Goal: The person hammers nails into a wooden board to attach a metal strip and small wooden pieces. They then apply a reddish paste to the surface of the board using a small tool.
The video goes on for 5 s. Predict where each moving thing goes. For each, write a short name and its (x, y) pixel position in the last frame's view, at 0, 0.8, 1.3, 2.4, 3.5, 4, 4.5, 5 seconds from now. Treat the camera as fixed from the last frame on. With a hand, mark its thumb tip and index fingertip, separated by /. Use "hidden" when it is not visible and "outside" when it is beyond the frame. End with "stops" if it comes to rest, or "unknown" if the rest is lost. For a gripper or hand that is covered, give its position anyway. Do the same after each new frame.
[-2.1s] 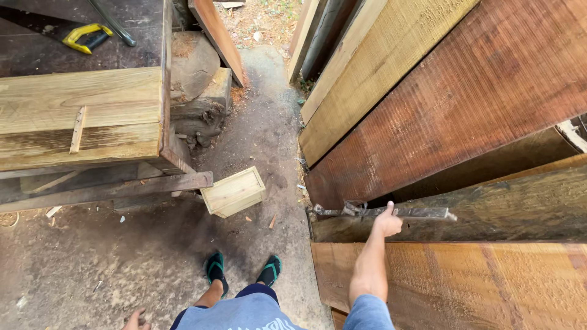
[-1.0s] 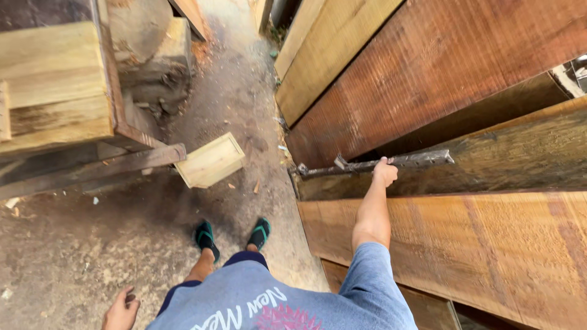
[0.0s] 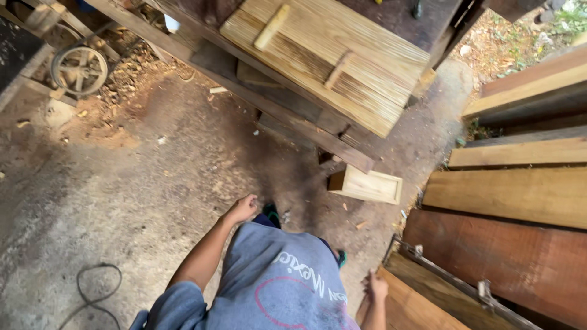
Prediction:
wooden plank panel: (326, 55) (322, 21) (311, 16) (317, 48) (317, 48) (325, 47) (328, 44) (358, 35)
round paddle with reddish paste: hidden outside outside outside outside (286, 7) outside outside
small metal knife: hidden outside outside hidden (370, 121) (373, 128) (362, 118) (394, 98)
left hand: (260, 202)/(259, 191) (270, 73)/(271, 69) (277, 56)/(276, 60) outside (279, 77)/(272, 75) (300, 87)/(293, 83) (307, 85)/(301, 80) (355, 12)/(351, 1)
right hand: (366, 259)/(361, 272) (388, 97)/(399, 104) (375, 84)/(389, 89) outside (359, 134)/(356, 144) (364, 141)/(370, 137) (373, 128)/(373, 111) (388, 112)/(393, 94)

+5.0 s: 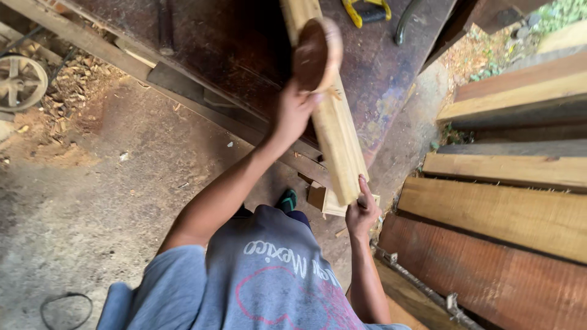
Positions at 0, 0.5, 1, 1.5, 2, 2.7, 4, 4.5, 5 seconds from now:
wooden plank panel: (326, 92) (383, 65) (395, 67) (403, 66) (402, 63) (366, 74) (325, 107) stops
round paddle with reddish paste: (316, 55) (449, 42) (294, 110) (334, 126) (344, 130) (262, 127) (284, 91) (286, 93) (290, 107)
small metal knife: (361, 200) (437, 197) (464, 170) (475, 161) (472, 152) (363, 180) (361, 145) (356, 128) (327, 167)
left hand: (320, 97)/(314, 81) (408, 76)/(395, 71) (316, 133)/(314, 131) (347, 148)/(342, 139) (364, 152)/(360, 157) (286, 151)/(284, 155) (256, 120)/(254, 102) (257, 123)/(257, 106) (265, 130)/(264, 114)
right hand: (355, 197)/(362, 180) (419, 184)/(435, 172) (442, 168)/(453, 167) (455, 164)/(461, 188) (440, 145)/(452, 145) (354, 171)/(363, 178) (360, 164)/(363, 154) (360, 145)/(355, 135) (333, 187)/(326, 178)

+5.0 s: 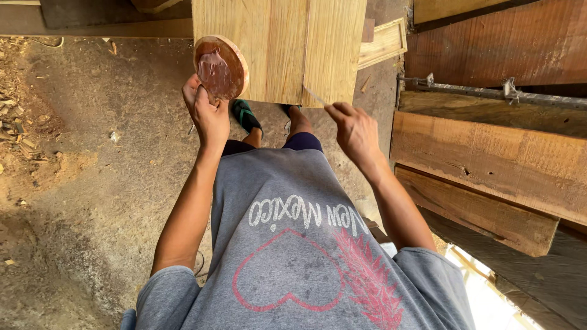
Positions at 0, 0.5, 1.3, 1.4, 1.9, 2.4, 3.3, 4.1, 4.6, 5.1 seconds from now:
wooden plank panel: (280, 32) (280, 32) (280, 32) (280, 32) (280, 32) (280, 32) (280, 32) (280, 32) outside outside
round paddle with reddish paste: (221, 68) (214, 61) (223, 58) (221, 61) (206, 70) (205, 70) (217, 70) (224, 66) (214, 105) (133, 74)
small metal knife: (320, 100) (330, 64) outside outside outside (310, 1) (350, 66) outside (366, 9) (328, 44)
left hand: (226, 95)/(211, 78) (221, 88)/(206, 78) (236, 86)/(225, 91) (236, 89)/(224, 94) (228, 88)/(219, 91) (226, 90)/(220, 91) (237, 94)/(229, 95) (237, 93)/(224, 94) (240, 117)/(228, 111) (168, 92)/(161, 96)
right hand: (342, 111)/(327, 105) (348, 81)/(340, 70) outside outside outside (334, 3)/(320, 2) (365, 77)/(355, 67) outside (365, 24)/(365, 25) (316, 57)/(322, 64)

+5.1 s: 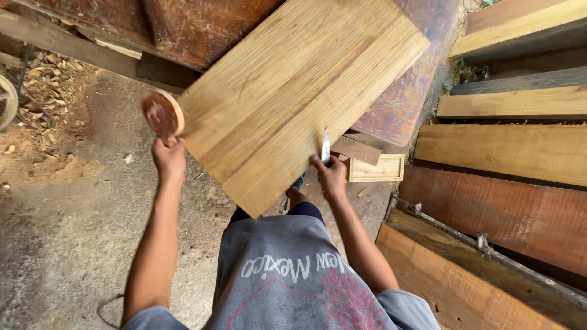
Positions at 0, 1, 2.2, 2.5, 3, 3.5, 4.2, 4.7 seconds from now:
wooden plank panel: (293, 92) (234, 54) (219, 60) stops
round paddle with reddish paste: (162, 114) (162, 129) (191, 140) (192, 141) (191, 144) (193, 143) stops
small metal knife: (326, 148) (265, 68) (247, 43) (265, 34) (247, 60) (261, 34) (261, 30) (265, 30)
left hand: (183, 136)/(176, 137) (180, 148)/(173, 152) (204, 154)/(199, 161) (205, 155)/(202, 165) (206, 158)/(201, 166) (207, 159)/(203, 165) stops
right hand: (313, 155)/(316, 160) (271, 68)/(266, 69) (249, 46)/(249, 53) (266, 32)/(264, 43) (254, 49)/(250, 57) (256, 43)/(252, 50) (259, 38)/(262, 45) (264, 38)/(268, 43)

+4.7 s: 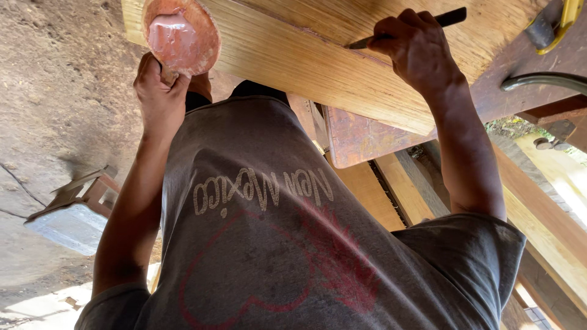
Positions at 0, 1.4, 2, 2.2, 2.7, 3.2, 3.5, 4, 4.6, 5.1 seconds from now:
round paddle with reddish paste: (182, 35) (184, 24) (210, 12) (222, 15) (222, 13) (233, 15) (237, 17) (246, 28) (248, 38) (278, 64)
small metal knife: (390, 36) (387, 23) (378, 77) (346, 78) (360, 89) (394, 97) (402, 92) (423, 93) (449, 94) (401, 91)
left hand: (186, 72)/(176, 64) (187, 60)/(176, 50) (207, 51)/(196, 40) (218, 52)/(207, 41) (219, 52)/(211, 36) (226, 53)/(220, 35) (232, 54)/(224, 39) (244, 62)/(232, 53) (244, 71)/(237, 61) (255, 85)/(242, 75)
right hand: (380, 41)/(375, 48) (412, 19)/(393, 21) (376, 89)/(384, 78) (343, 96)/(352, 83) (361, 101)/(368, 92) (385, 99)/(390, 90) (406, 98)/(404, 91) unknown

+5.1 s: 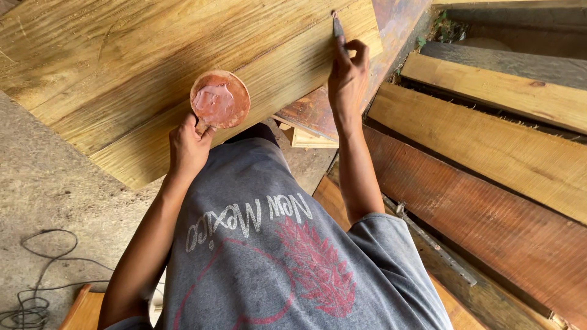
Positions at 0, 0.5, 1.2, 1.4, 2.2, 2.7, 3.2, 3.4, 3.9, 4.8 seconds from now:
small metal knife: (338, 35) (318, 39) (322, 38) (304, 45) (312, 45) (342, 35) (334, 44) (302, 56) (322, 51) (363, 24)
right hand: (341, 50)/(339, 39) (321, 58)/(318, 45) (330, 50)/(325, 41) (310, 63)/(305, 53) (323, 61)/(315, 51) (342, 54)/(339, 44) (332, 58)/(327, 50) (317, 58)/(313, 52) (321, 70)/(318, 61) (365, 45)/(363, 29)

